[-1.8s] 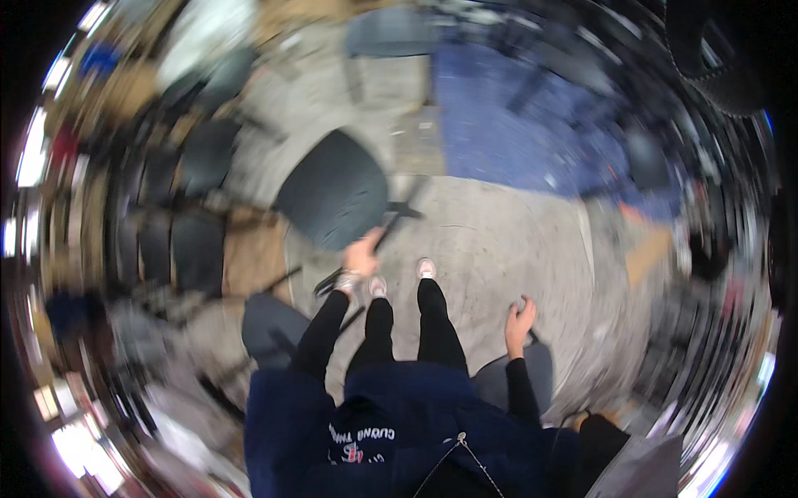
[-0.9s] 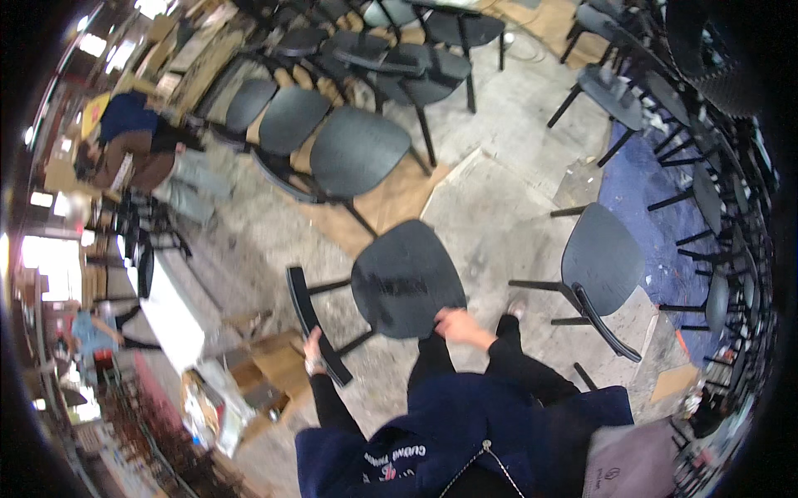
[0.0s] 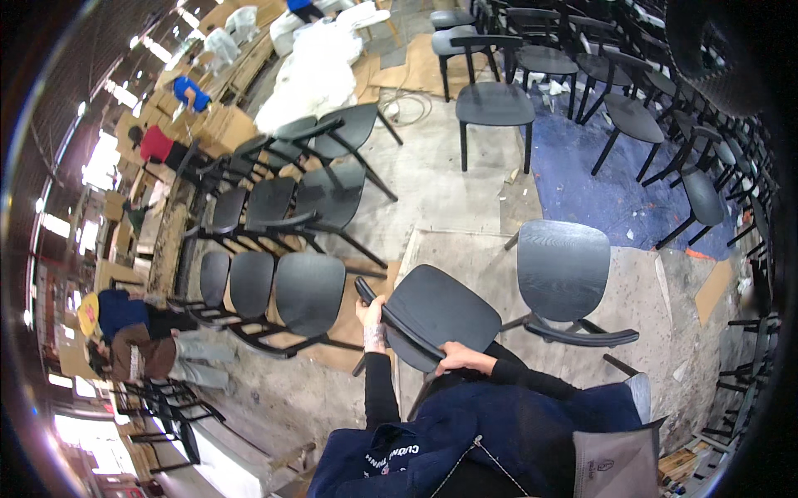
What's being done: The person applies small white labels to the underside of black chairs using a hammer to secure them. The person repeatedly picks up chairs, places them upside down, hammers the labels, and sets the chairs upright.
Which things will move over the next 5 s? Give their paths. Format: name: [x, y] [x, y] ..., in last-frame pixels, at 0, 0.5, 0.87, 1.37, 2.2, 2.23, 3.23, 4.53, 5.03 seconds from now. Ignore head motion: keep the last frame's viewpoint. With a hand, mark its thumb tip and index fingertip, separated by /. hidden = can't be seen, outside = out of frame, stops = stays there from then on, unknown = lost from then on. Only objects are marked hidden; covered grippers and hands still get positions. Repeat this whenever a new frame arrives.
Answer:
black wooden chair: [436, 317] [426, 195] [403, 157] [412, 150] [417, 150] [416, 151] [414, 152] [414, 147] [421, 128]
black wooden chair: [494, 103] [494, 103] [494, 103] [494, 103] [501, 96] [502, 97] [529, 99] [516, 54] [516, 54]
left hand: [381, 297]/[369, 296] [358, 221]/[354, 220] [390, 184]/[371, 191] [385, 195]/[367, 193] [423, 182]/[422, 192] [420, 182]/[419, 191] [423, 178]/[421, 183] [386, 181]/[371, 202] [424, 155]/[406, 168]
right hand: [438, 373]/[439, 354] [435, 254]/[425, 241] [442, 203]/[437, 195] [511, 95]/[511, 91] [547, 71]/[546, 63] [551, 73]/[551, 65] [587, 75]/[585, 63] [496, 104]/[493, 107] [511, 82]/[511, 82]

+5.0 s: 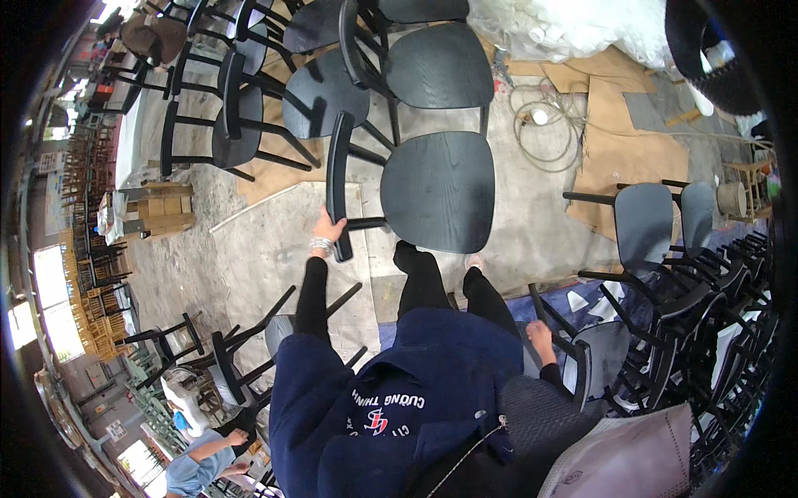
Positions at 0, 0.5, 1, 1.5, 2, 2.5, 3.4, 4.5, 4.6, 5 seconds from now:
black wooden chair: [431, 193] [469, 195] [481, 186] [448, 212] [171, 160] stops
black wooden chair: [279, 339] [279, 339] [279, 339] [279, 339] [279, 339] [298, 339] [203, 317] [126, 158] [126, 150] [133, 141]
left hand: [349, 219]/[330, 198] [368, 231]/[343, 229] [384, 230]/[360, 221] [406, 255]/[395, 247] [291, 366]/[295, 363] [234, 365]/[237, 354] [192, 391]/[194, 364] [156, 214]/[162, 208] [155, 197]/[161, 191] [162, 155]/[170, 149]
right hand: [529, 331]/[531, 329] [553, 308]/[556, 304] [532, 313]/[536, 309] [523, 280]/[524, 271] [344, 295]/[342, 289] [404, 278]/[410, 270] [210, 262]/[227, 271] [84, 197]/[83, 195] [87, 191]/[86, 189] [100, 168]/[99, 167]

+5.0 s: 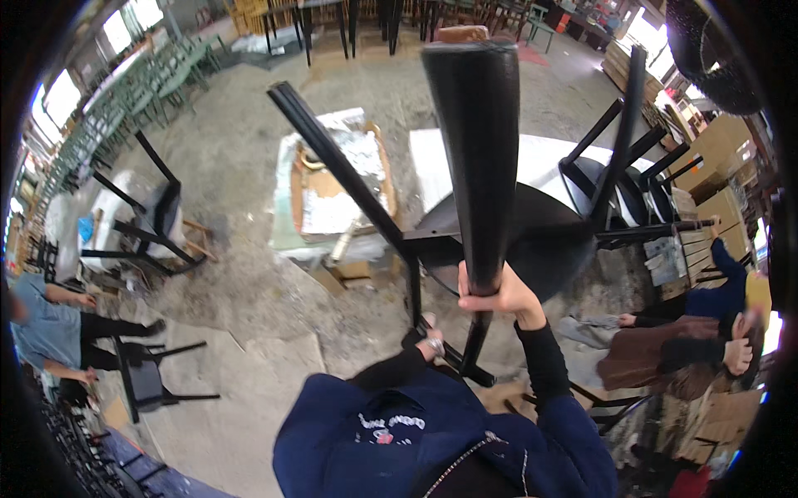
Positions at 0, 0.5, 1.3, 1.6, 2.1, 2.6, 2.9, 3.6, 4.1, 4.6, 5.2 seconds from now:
black wooden chair: [501, 243] [517, 210] [487, 186] stops
left hand: [440, 316]/[448, 322] [501, 249]/[468, 224] [398, 211]/[394, 219] [320, 230]/[315, 229] [341, 197]/[342, 193] [350, 195]/[351, 189] [341, 201]/[345, 196] [337, 203]/[339, 197] [345, 201]/[343, 195] [354, 202]/[355, 194] [340, 203]/[340, 195]
right hand: [461, 305]/[470, 289] [593, 231]/[601, 229] [490, 299]/[486, 297] [429, 241]/[425, 232] [348, 190]/[344, 186] [355, 187]/[356, 189] [348, 193]/[349, 190] [342, 190]/[344, 187] [351, 193]/[352, 194] [359, 196]/[361, 197] [354, 187]/[356, 189]

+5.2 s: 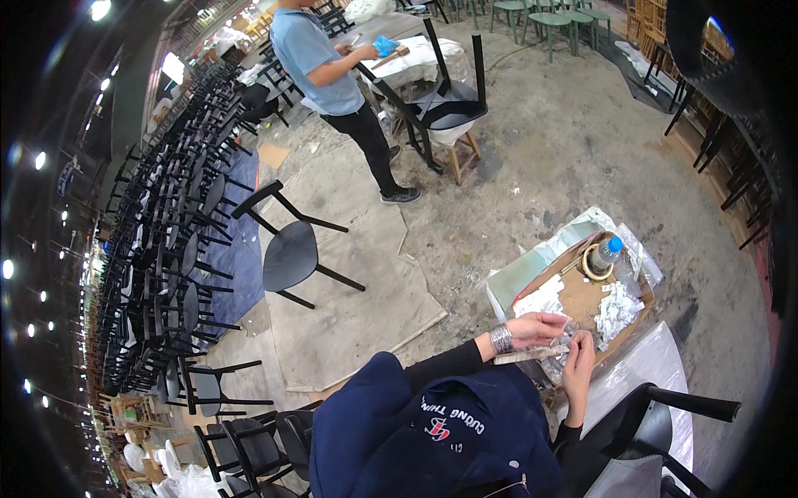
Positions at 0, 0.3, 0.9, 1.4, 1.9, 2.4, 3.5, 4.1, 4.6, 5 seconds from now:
hammer with pale handle: [534, 355] [534, 355] [534, 355] [534, 355] [534, 355] [534, 355] [534, 355] [534, 355] [530, 352] [580, 416]
small white label: [569, 326] [557, 300] [558, 338] [566, 347] [563, 350] [563, 341] [551, 330] [551, 333] [529, 315] [566, 402]
left hand: [559, 331]/[568, 320] [555, 306]/[560, 297] [563, 329]/[566, 326] [559, 349]/[565, 339] [560, 356]/[568, 346] [554, 347]/[557, 341] [543, 311]/[542, 313] [539, 312]/[540, 312] [532, 298]/[535, 297] [560, 392]/[571, 388]
right hand: [578, 341]/[577, 343] [618, 332]/[623, 330] [589, 342]/[591, 340] [575, 350]/[576, 350] [568, 355]/[569, 356] [569, 345]/[576, 346] [561, 344]/[562, 341] [550, 345]/[554, 342] [539, 344]/[545, 345] [567, 410]/[573, 406]

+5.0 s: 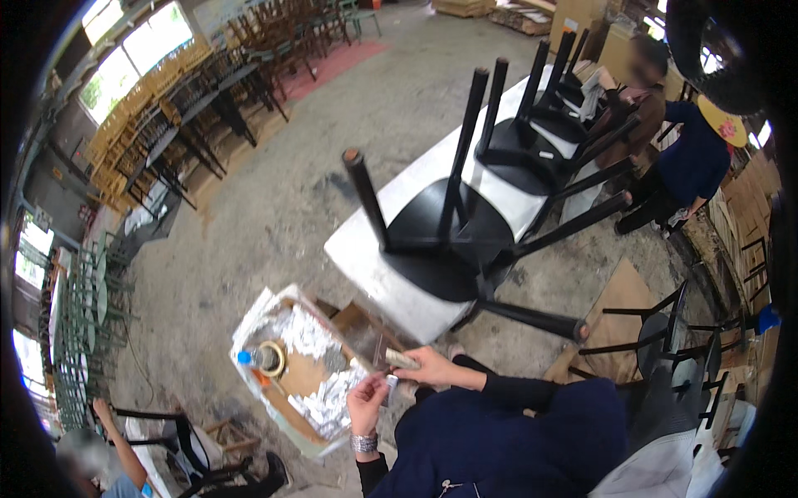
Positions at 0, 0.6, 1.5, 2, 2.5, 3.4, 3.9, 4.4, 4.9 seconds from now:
hammer with pale handle: [399, 360] [490, 304] [521, 280] [506, 275] [518, 259] [486, 276] [494, 276] [511, 271] [515, 295]
small white label: [388, 381] [475, 315] [489, 254] stops
left hand: [382, 386]/[378, 374] [471, 330]/[467, 319] [478, 266]/[477, 260] [478, 259]/[478, 255] [478, 258]/[478, 255] [474, 262]/[472, 252] [475, 266]/[456, 229] [478, 258]/[452, 230] [476, 258]/[454, 234]
right hand: [397, 374]/[395, 364] [477, 310]/[475, 313] [518, 274]/[523, 271] [499, 282]/[505, 285] [501, 273]/[505, 278] [483, 287]/[490, 289] [485, 285]/[491, 285] [499, 279]/[505, 282] [501, 299]/[504, 299]

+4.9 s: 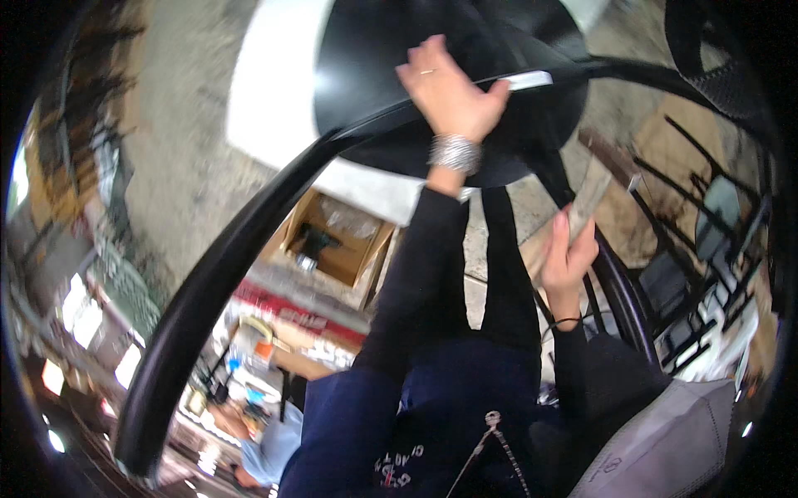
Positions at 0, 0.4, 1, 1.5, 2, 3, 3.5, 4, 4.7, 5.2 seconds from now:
black wooden chair: [449, 77] [449, 77] [449, 77] [512, 107] [622, 332] [506, 453] [474, 466] [496, 437] [537, 429] [554, 399]
hammer with pale handle: [586, 199] [380, 335] [319, 354] hidden hidden hidden hidden hidden hidden hidden
small white label: [526, 81] [526, 81] [526, 81] [571, 120] [650, 383] [514, 473] hidden hidden hidden hidden
left hand: [505, 86]/[444, 38] [485, 141]/[468, 112] [527, 258]/[526, 218] [606, 311]/[619, 290] outside outside outside [554, 414]/[549, 413] [541, 409]/[541, 402] [557, 392]/[562, 382]
right hand: [560, 216]/[564, 208] [419, 349]/[406, 330] [351, 359]/[337, 355] [587, 312]/[590, 305] [611, 287]/[602, 282] [431, 426]/[435, 414] [383, 465]/[385, 459] [447, 471]/[444, 465] [527, 436]/[528, 437] [518, 420]/[522, 420]

